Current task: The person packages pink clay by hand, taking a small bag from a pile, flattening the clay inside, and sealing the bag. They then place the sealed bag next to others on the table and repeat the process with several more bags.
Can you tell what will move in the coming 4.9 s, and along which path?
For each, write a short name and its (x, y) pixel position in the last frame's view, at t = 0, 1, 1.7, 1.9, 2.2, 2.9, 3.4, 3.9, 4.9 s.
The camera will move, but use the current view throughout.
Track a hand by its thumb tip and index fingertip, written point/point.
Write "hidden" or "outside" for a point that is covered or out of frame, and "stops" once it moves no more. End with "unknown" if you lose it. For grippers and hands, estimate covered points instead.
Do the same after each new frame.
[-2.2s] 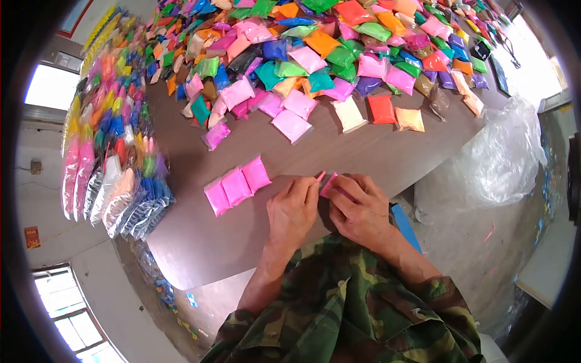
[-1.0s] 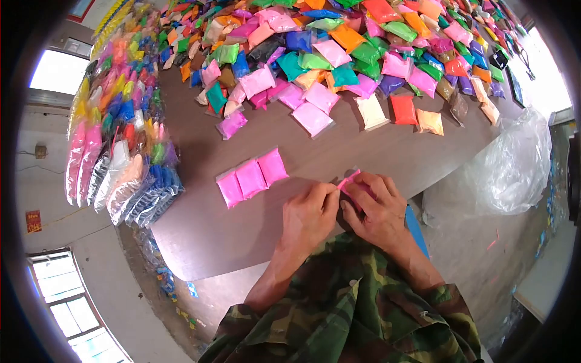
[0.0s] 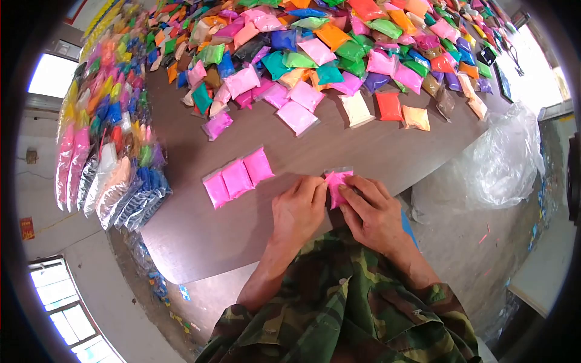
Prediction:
small pink pricking tool: (328, 180) (317, 184) (325, 196) (310, 181) (325, 196) (306, 192) (318, 188) (324, 182) (327, 171)
left hand: (322, 185)/(319, 183) (315, 192)/(310, 193) (321, 198)/(316, 200) (307, 190)/(303, 191) (321, 201)/(317, 202) (305, 201)/(300, 202) (313, 194)/(309, 194) (319, 187)/(316, 188) (321, 176)/(318, 175)
right hand: (343, 205)/(344, 188) (344, 204)/(345, 191) (340, 199)/(345, 190) (340, 198)/(345, 189) (341, 198)/(345, 188) (340, 198)/(344, 190) (334, 199)/(333, 187) stops

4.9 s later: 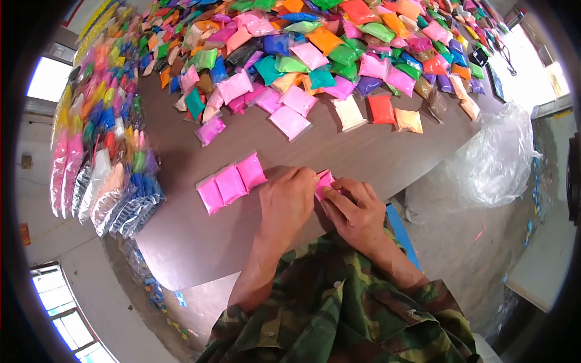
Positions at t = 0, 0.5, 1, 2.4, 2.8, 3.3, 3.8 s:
pink clay bag: (324, 183) (342, 179) (346, 179) (349, 177) (350, 180) (355, 179) (356, 179)
small pink pricking tool: (320, 175) (330, 185) (340, 183) hidden (345, 169) hidden hidden
left hand: (314, 180)/(311, 180) (322, 193)/(319, 191) (333, 193)/(333, 191) (334, 189)/(335, 188) (330, 184)/(329, 181) (336, 189)/(339, 182) (345, 180)/(345, 176)
right hand: (327, 202)/(327, 190) (357, 196)/(349, 182) (356, 191)/(352, 183) (359, 194)/(355, 185) (358, 193)/(361, 185) (361, 192)/(362, 184) (363, 197)/(361, 185)

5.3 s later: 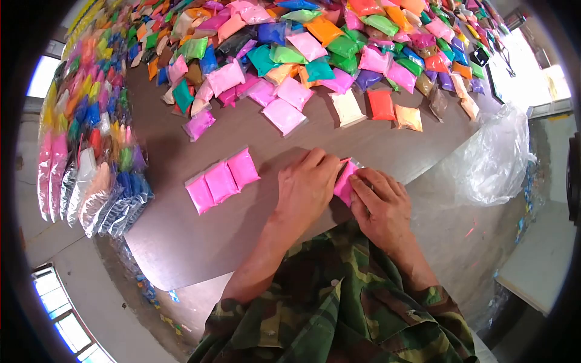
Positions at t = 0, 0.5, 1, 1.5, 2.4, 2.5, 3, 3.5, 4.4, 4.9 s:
pink clay bag: (346, 181) (345, 184) (346, 183) (346, 183) (335, 179) (335, 179) (336, 177) (328, 182) (323, 180) (320, 179)
small pink pricking tool: (344, 161) (346, 158) (344, 159) (336, 164) (321, 172) (324, 179) (317, 179) (284, 220) (278, 219) (279, 217)
left hand: (337, 170)/(331, 170) (339, 165)/(333, 166) (338, 167)/(333, 164) (329, 186)/(325, 185) (317, 183)/(315, 183) (321, 189)/(317, 188) (310, 188)/(306, 191) (279, 228)/(276, 227) (274, 227)/(269, 227) (274, 225)/(270, 225)
right hand: (356, 194)/(354, 179) (356, 196)/(355, 181) (356, 194)/(354, 182) (352, 197)/(357, 185) (343, 199)/(342, 191) (344, 199)/(343, 190) (344, 196)/(342, 189) (344, 188)/(339, 175) (336, 212)/(328, 187) (332, 210)/(325, 184)

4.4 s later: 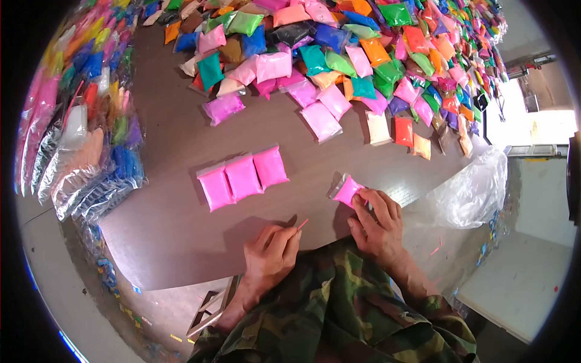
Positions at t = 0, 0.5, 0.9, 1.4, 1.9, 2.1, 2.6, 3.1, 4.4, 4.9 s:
pink clay bag: (348, 191) (347, 189) (347, 188) (353, 188) (353, 188) (354, 190) (351, 187) (354, 189) (268, 167) (271, 168)
right hand: (354, 221)/(355, 198) (353, 219)/(354, 195) (350, 220)/(352, 195) (359, 224)/(360, 203) (359, 219)/(359, 199) (362, 220)/(363, 200) (353, 218)/(355, 193) (361, 199)/(369, 187) (276, 173)/(288, 168) (292, 175)/(300, 172)

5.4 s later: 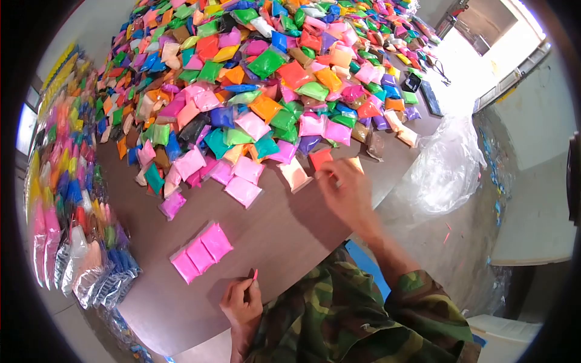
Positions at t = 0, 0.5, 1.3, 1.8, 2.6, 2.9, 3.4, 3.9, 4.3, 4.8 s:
pink clay bag: (338, 132) (336, 134) (291, 220) (284, 255) (282, 253) (285, 257) (286, 257) (286, 259) stops
small pink pricking tool: (255, 275) (254, 274) (254, 273) (258, 271) (275, 260) (266, 254) (278, 239) (269, 256) (270, 255) (275, 253)
left hand: (253, 282)/(251, 281) (252, 281)/(252, 283) (252, 280)/(251, 281) (256, 278)/(254, 279) (273, 265)/(270, 266) (266, 262)/(262, 264) (273, 244)/(269, 247) (266, 261)/(263, 263) (267, 262)/(263, 263) (272, 260)/(268, 262)
right hand: (319, 176)/(323, 169) (349, 145)/(347, 128) (304, 225)/(302, 216) (292, 255)/(287, 242) (294, 269)/(283, 259) (294, 271)/(285, 262) (294, 270)/(286, 262) (293, 275)/(286, 262) (291, 280)/(287, 263) (295, 277)/(294, 263)

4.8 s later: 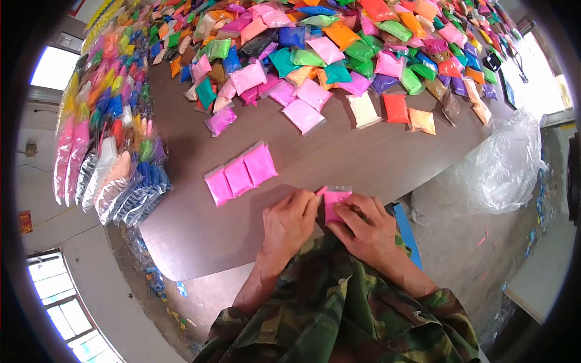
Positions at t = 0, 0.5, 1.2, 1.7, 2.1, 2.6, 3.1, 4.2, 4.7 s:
pink clay bag: (336, 203) (336, 200) (333, 199) (330, 201) (325, 207) (322, 207) (321, 199) (329, 193) (334, 189)
small pink pricking tool: (321, 191) (326, 191) (322, 199) (319, 205) (315, 193) (313, 196) hidden (322, 193) (330, 188)
left hand: (316, 198)/(311, 200) (322, 199)/(317, 200) (316, 214)/(314, 216) (319, 218)/(316, 214) (312, 200)/(307, 201) (310, 202)/(302, 203) (310, 213)/(306, 212) (320, 202)/(314, 204) (322, 194)/(317, 197)
right hand: (336, 224)/(340, 208) (338, 219)/(343, 201) (339, 218)/(341, 204) (337, 218)/(338, 205) (333, 217)/(335, 210) (334, 220)/(331, 209) (334, 210)/(329, 200) (339, 207)/(333, 196) (339, 209)/(334, 197)

